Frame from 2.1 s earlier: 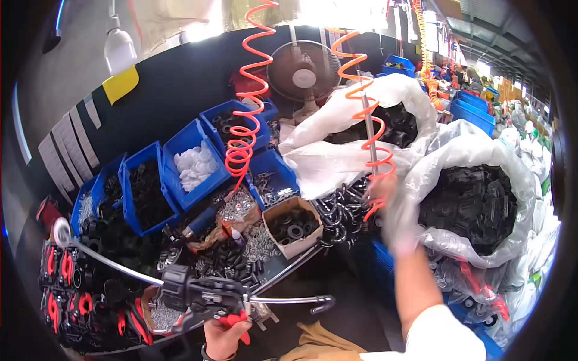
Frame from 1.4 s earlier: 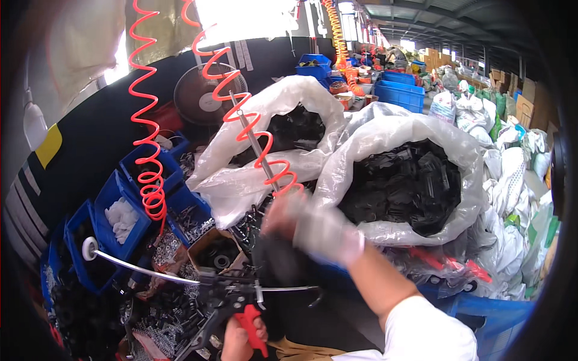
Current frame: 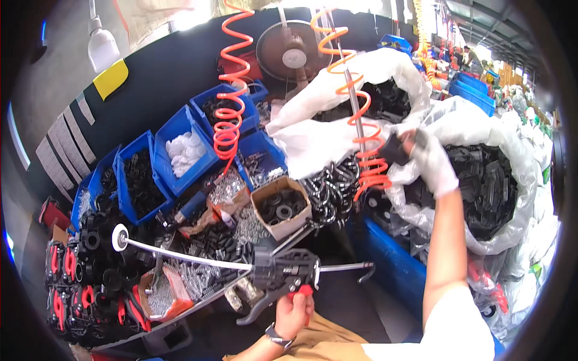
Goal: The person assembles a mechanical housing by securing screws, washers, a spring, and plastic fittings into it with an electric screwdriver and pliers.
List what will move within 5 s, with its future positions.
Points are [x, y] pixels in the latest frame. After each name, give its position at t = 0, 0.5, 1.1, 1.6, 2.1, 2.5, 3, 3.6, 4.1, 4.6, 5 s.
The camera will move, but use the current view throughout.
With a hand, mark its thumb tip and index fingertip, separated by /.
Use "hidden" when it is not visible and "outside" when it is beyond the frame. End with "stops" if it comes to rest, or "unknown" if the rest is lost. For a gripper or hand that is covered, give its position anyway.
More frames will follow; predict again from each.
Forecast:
caulking gun body with red handle and plunger rod: [284, 269] [275, 272] [309, 268] [258, 285] [249, 291] [237, 286] [198, 302] [236, 312] [210, 301] [214, 306] [223, 289]
black plastic housing cover half: [395, 150] hidden hidden hidden hidden hidden [257, 328] [279, 317] [226, 307] [215, 306] [227, 294]
black plastic housing cover half: hidden hidden [324, 276] [286, 283] [276, 284] [259, 277] [214, 309] [237, 321] hidden hidden hidden
left hand: [299, 291]/[308, 302] [288, 291]/[297, 300] [316, 299]/[319, 305] [289, 305]/[288, 306] [277, 308]/[276, 301] [265, 307]/[266, 293] [226, 310]/[212, 284] [248, 328]/[247, 309] [226, 324]/[239, 287] [250, 309]/[239, 292] [224, 281]/[231, 289]
right hand: [406, 144]/[403, 138] [379, 115]/[375, 109] [321, 267]/[319, 243] [281, 298]/[283, 262] [277, 301]/[273, 263] [265, 298]/[262, 257] [261, 298]/[258, 275] [272, 303]/[278, 291] [235, 271]/[234, 264] [240, 292]/[237, 275] [356, 232]/[364, 219]

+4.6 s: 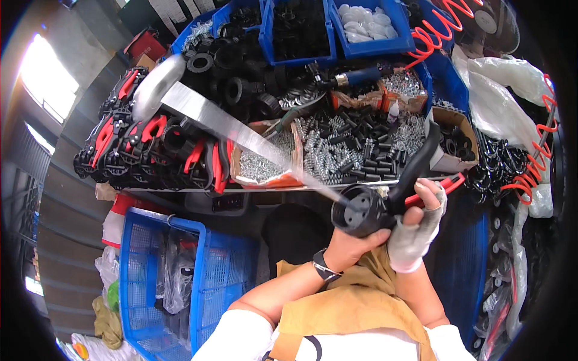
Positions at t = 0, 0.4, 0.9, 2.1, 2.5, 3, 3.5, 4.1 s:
caulking gun body with red handle and plunger rod: [370, 209] [363, 189] [363, 187] [363, 187] [363, 187] [364, 185] [367, 191] [367, 191]
black plastic housing cover half: [390, 215] [366, 198] [364, 195] [364, 195] [364, 195] [368, 196] stops
black power screwdriver: hidden hidden hidden [426, 265] [433, 179] [413, 161] [435, 168] [433, 253]
pinch of small silver screws: hidden hidden [274, 169] [362, 244] [357, 233] [352, 222] [347, 212] [372, 227]
left hand: [384, 231]/[379, 202] [364, 179]/[354, 191] [274, 173]/[275, 167] [351, 230]/[365, 241] [321, 194]/[326, 206] [362, 202]/[362, 202] [337, 211]/[343, 208] [360, 225]/[373, 232]
right hand: [410, 208]/[417, 186] [473, 217]/[485, 211] [476, 201]/[490, 204] [393, 317]/[468, 224] [416, 188]/[446, 116] [390, 163]/[419, 111] [429, 168]/[455, 109] [420, 280]/[474, 201]

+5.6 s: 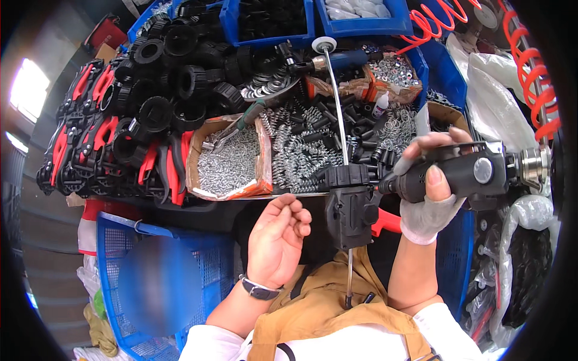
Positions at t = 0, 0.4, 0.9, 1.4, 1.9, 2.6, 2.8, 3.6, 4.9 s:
caulking gun body with red handle and plunger rod: [350, 206] [350, 206] [350, 206] [350, 206] [354, 207] [342, 209] [344, 201] [424, 283] [442, 356]
black power screwdriver: [461, 176] [471, 261] [433, 349] [449, 319] [444, 276] hidden hidden hidden hidden
left hand: [282, 200]/[294, 198] [296, 220]/[313, 216] [333, 257]/[346, 269] [285, 204]/[297, 223] [353, 205]/[354, 212] [360, 227]/[329, 177] [366, 208]/[324, 160] [437, 289]/[453, 220] [416, 342]/[458, 335]
right hand: [436, 175]/[453, 128] [475, 290]/[518, 211] outside/[494, 319] [423, 343]/[494, 268] [409, 294]/[451, 212] [480, 197]/[482, 196] [467, 191]/[462, 191] [458, 279]/[467, 270] outside/[462, 360]

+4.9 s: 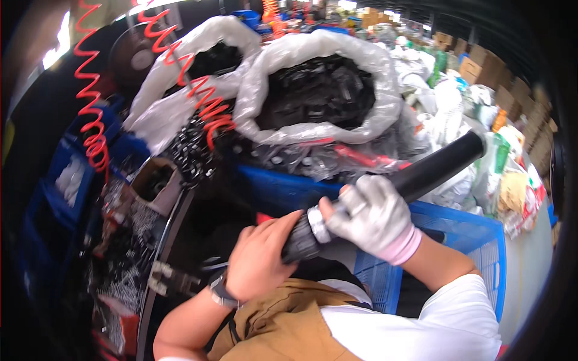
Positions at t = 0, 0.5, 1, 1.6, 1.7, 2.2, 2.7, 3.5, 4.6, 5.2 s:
caulking gun body with red handle and plunger rod: [296, 242] [215, 193] [85, 315] [77, 297] [80, 300] [87, 302] [72, 301] [87, 314] [177, 274] [164, 279]
black plastic housing cover half: hidden [207, 194] [78, 316] hidden hidden hidden hidden hidden [183, 278] [170, 282]
long black barrel tube: [406, 183] [278, 212] [158, 285] [177, 293] [179, 296] [189, 294] [166, 289] [178, 294] hidden hidden
black ribbed end cap: hidden hidden hidden hidden hidden hidden [216, 225] [255, 260] hidden hidden
left hand: [292, 262]/[297, 214] [217, 234]/[157, 192] [91, 317]/[95, 297] [85, 313]/[78, 287] [86, 314]/[80, 290] [90, 312]/[87, 290] [78, 306]/[80, 294] [86, 318]/[92, 305] [180, 304]/[160, 269] [177, 305]/[156, 276]
right hand: [345, 215]/[337, 202] [265, 243]/[260, 191] [213, 270]/[182, 259] [233, 230]/[231, 225] [241, 230]/[234, 223] [214, 228]/[212, 222] [222, 228]/[211, 220] [243, 239]/[249, 271] [216, 287]/[187, 294] [203, 260]/[195, 260]

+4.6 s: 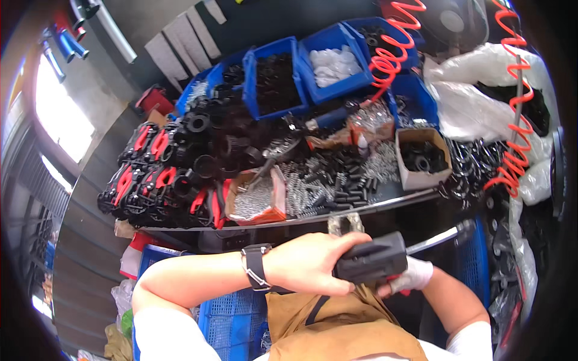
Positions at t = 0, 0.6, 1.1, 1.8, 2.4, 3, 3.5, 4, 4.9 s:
caulking gun body with red handle and plunger rod: [372, 259] [355, 253] [380, 92] hidden [544, 235] [534, 179] [530, 183] [466, 167] [458, 41]
black plastic housing cover half: [372, 268] [361, 261] [398, 93] hidden hidden [543, 169] [539, 175] hidden hidden
long black barrel tube: hidden hidden [373, 195] [476, 281] [485, 278] [493, 302] [490, 316] [475, 256] [465, 160]
black ribbed end cap: hidden hidden [345, 271] [440, 271] [440, 295] hidden hidden hidden hidden
clear plastic sleeve bag: hidden hidden hidden [468, 121] [468, 136] [465, 117] [467, 115] [465, 182] [465, 144]
left hand: [347, 287]/[366, 239] [343, 283]/[355, 235] [403, 118]/[384, 88] [457, 105]/[459, 104] [456, 159]/[459, 154] [447, 102]/[446, 94] [427, 119]/[452, 97] [458, 319]/[467, 330] [370, 288]/[376, 262]
right hand: [377, 299]/[352, 267] [394, 264]/[387, 251] [402, 244]/[432, 198] [442, 279]/[468, 260] [446, 294]/[466, 277] [457, 346]/[470, 318] [457, 356]/[475, 320] [447, 337]/[473, 295] [429, 248]/[442, 220]

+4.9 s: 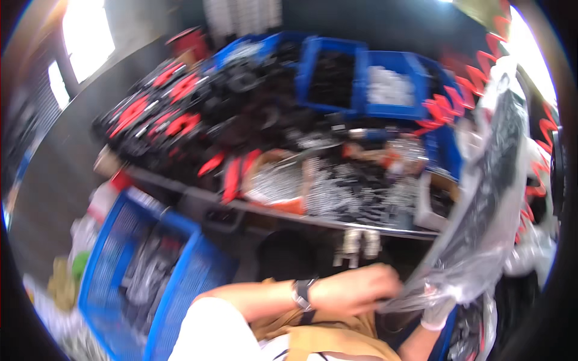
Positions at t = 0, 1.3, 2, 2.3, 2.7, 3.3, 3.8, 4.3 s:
caulking gun body with red handle and plunger rod: [501, 126] [160, 258] [153, 253] hidden hidden hidden hidden hidden
long black barrel tube: [474, 221] [150, 290] hidden hidden hidden hidden hidden hidden
clear plastic sleeve bag: [474, 208] [149, 274] [149, 263] stops
black and red trigger handle frame: hidden hidden hidden [113, 115] [118, 108] [282, 200] [344, 218] [351, 222]
left hand: [372, 306]/[386, 284] [149, 293]/[143, 280] [126, 258]/[117, 245] [129, 142]/[127, 130] [141, 111]/[130, 103] [282, 215]/[287, 188] [347, 228]/[341, 209] [349, 227]/[349, 213]
right hand: [424, 282]/[438, 262] [165, 297]/[169, 291] [165, 299]/[167, 292] [210, 305]/[203, 298] [273, 293]/[271, 285] [356, 193]/[363, 189] [356, 222]/[359, 212] [386, 195]/[390, 191]

